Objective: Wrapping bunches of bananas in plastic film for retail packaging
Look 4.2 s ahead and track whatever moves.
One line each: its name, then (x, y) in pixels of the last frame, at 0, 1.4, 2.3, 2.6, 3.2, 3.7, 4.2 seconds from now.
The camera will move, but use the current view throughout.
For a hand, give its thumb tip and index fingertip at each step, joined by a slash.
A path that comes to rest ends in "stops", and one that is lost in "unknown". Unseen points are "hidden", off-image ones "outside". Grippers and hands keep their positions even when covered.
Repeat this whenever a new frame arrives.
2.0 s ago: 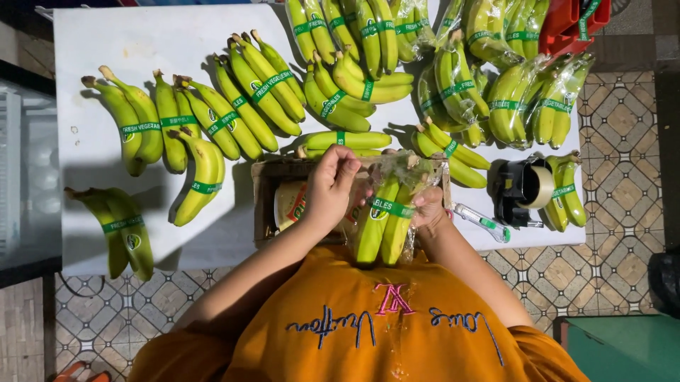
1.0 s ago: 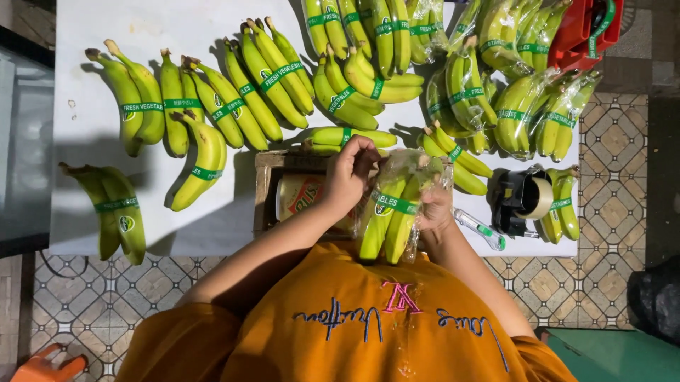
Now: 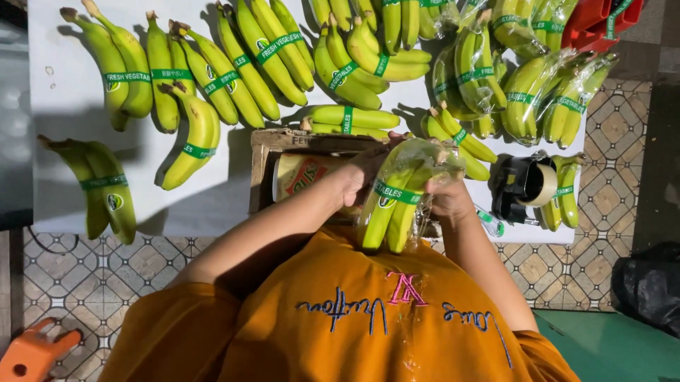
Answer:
banana bunch in clear plastic film: (399, 195) (411, 194) (372, 178) (355, 177) (342, 178) (354, 185) (361, 189)
left hand: (393, 159)/(400, 160) (356, 201)/(353, 202) (335, 130)/(382, 127) (311, 137)/(357, 126) (295, 140)/(343, 124) (306, 151)/(356, 131) (319, 150)/(363, 135)
right hand: (424, 182)/(416, 156) (447, 192)/(431, 145) (371, 159)/(374, 117) (394, 161)/(396, 133) (412, 166)/(416, 149) (386, 170)/(388, 176) (407, 169)/(406, 169)

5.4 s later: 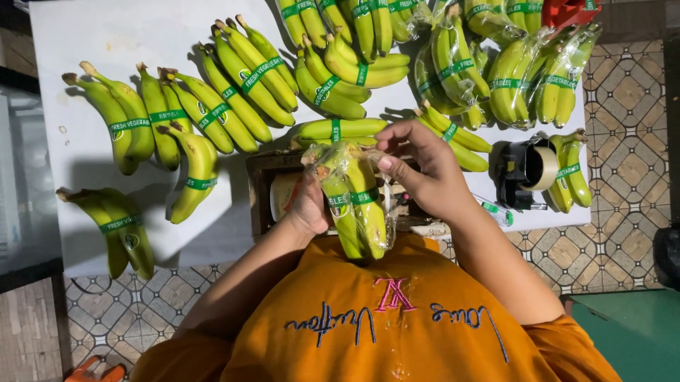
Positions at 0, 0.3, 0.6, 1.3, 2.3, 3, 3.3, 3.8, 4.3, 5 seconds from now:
left hand: (321, 165)/(356, 153) (326, 157)/(360, 155) (322, 154)/(345, 161) (307, 159)/(348, 164) (309, 172)/(337, 155) (319, 184)/(337, 168) (316, 183)/(341, 165) (324, 183)/(365, 162) (314, 171)/(359, 164) (345, 180)/(354, 166)
right hand: (374, 161)/(378, 150) (353, 168)/(362, 166) (374, 149)/(373, 162) (361, 190)/(352, 190) (428, 141)/(417, 145) (405, 127)/(397, 132) (429, 131)/(425, 137) (426, 131)/(420, 137) (421, 131)/(416, 136) (400, 142)/(396, 145)

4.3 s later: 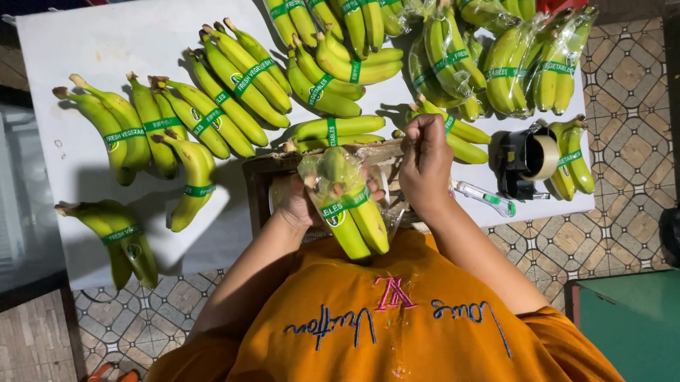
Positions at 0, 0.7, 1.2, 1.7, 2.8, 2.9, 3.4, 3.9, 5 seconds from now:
banana bunch in clear plastic film: (346, 205) (361, 204) (363, 203) (356, 188) (371, 195) (373, 196) (380, 205) (390, 212) (370, 199)
left hand: (308, 179)/(353, 168) (342, 182)/(350, 168) (338, 187)/(366, 156) (335, 158)/(374, 153) (352, 156)/(363, 148) (352, 153)/(365, 145) (367, 173)/(381, 147) (379, 182)/(423, 186) (376, 192)/(406, 171)
right hand: (416, 129)/(411, 134) (396, 141)/(391, 144) (368, 161)/(361, 161) (394, 142)/(396, 127) (407, 108)/(404, 119) (409, 106)/(407, 116) (433, 85)/(428, 92) (384, 116)/(382, 123) (410, 229)/(413, 208)

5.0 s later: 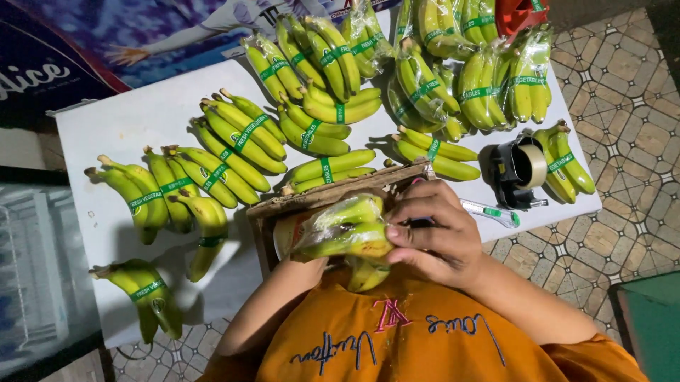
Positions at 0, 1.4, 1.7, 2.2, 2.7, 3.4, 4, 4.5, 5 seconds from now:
banana bunch in clear plastic film: (351, 236) (308, 257) (350, 242) (369, 210) (362, 231) (361, 236) (379, 205) (395, 238) (425, 235)
left hand: (358, 228)/(386, 204) (310, 230)/(360, 216) (345, 192)/(374, 193) (340, 194)/(385, 214) (343, 249)/(362, 255) (360, 293)/(352, 277) (392, 194)/(351, 176) (382, 198)/(384, 176) (413, 178)/(418, 171)
right hand: (386, 260)/(385, 241) (372, 283)/(361, 252) (363, 301)/(362, 217) (375, 238)/(401, 165) (368, 271)/(362, 242) (391, 256)/(384, 228) (381, 220)/(390, 176) (417, 242)/(394, 219) (436, 235)/(416, 214)

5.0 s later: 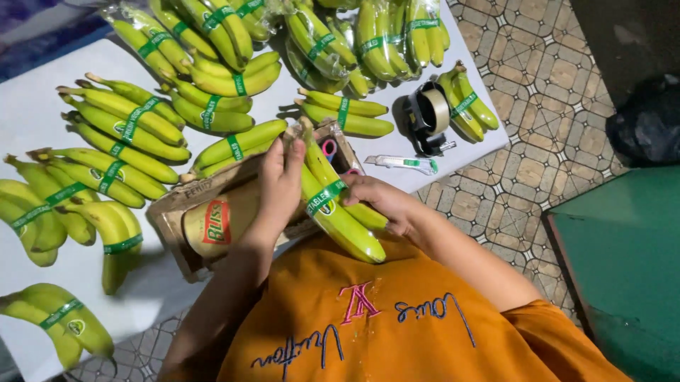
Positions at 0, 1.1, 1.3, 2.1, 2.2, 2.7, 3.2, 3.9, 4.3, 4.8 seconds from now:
banana bunch in clear plastic film: (333, 196) (376, 159) (393, 151) (401, 144) (400, 143) (394, 148) (404, 145) (405, 142) (402, 151) (399, 156)
black tape dispenser: (425, 118) (425, 118) (425, 117) (434, 117) (433, 117) (427, 121) (460, 102) stops
left hand: (296, 139)/(307, 131) (378, 130)/(392, 123) (404, 125)/(414, 124) (415, 117)/(418, 119) (409, 117)/(418, 121) (360, 102)/(423, 102) (381, 116)/(423, 102) (397, 139)/(418, 97) (381, 145)/(427, 108) (396, 171)/(448, 136)
right hand: (347, 194)/(330, 178) (446, 134)/(446, 144) (453, 136)/(453, 147) (467, 152)/(475, 161) (464, 151)/(472, 161) (453, 149)/(457, 158) (481, 147)/(503, 162) (439, 150)/(468, 168) (435, 171)/(453, 164) (424, 187)/(439, 174)

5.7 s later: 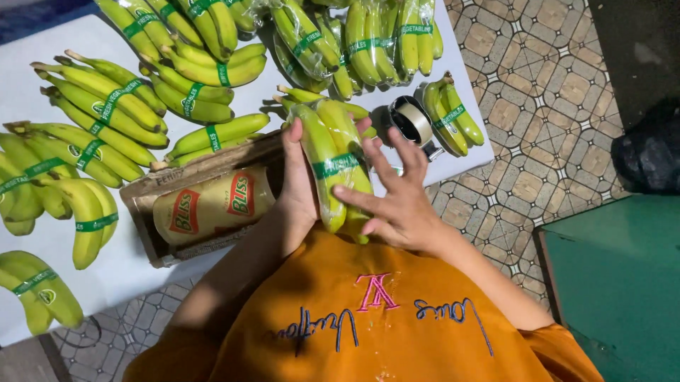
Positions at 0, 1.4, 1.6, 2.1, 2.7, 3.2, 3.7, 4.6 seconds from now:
banana bunch in clear plastic film: (335, 166) (342, 174) (345, 175) (325, 161) (302, 167) (354, 184) (397, 166) (380, 182)
black tape dispenser: (411, 125) (411, 125) (418, 133) (414, 125) (409, 128) (423, 134) stops
left hand: (294, 121)/(352, 116) (306, 127)/(352, 137) (309, 128)/(355, 138) (282, 117)/(334, 120) (249, 143)/(304, 124) (309, 163)/(349, 135) (359, 144)/(397, 125) (354, 177)/(384, 142)
right hand: (365, 228)/(344, 178) (446, 154)/(447, 161) (443, 152)/(454, 167) (446, 155)/(458, 168) (444, 155)/(458, 167) (456, 173)/(474, 184) (456, 204)/(495, 215) (422, 223)/(442, 214)

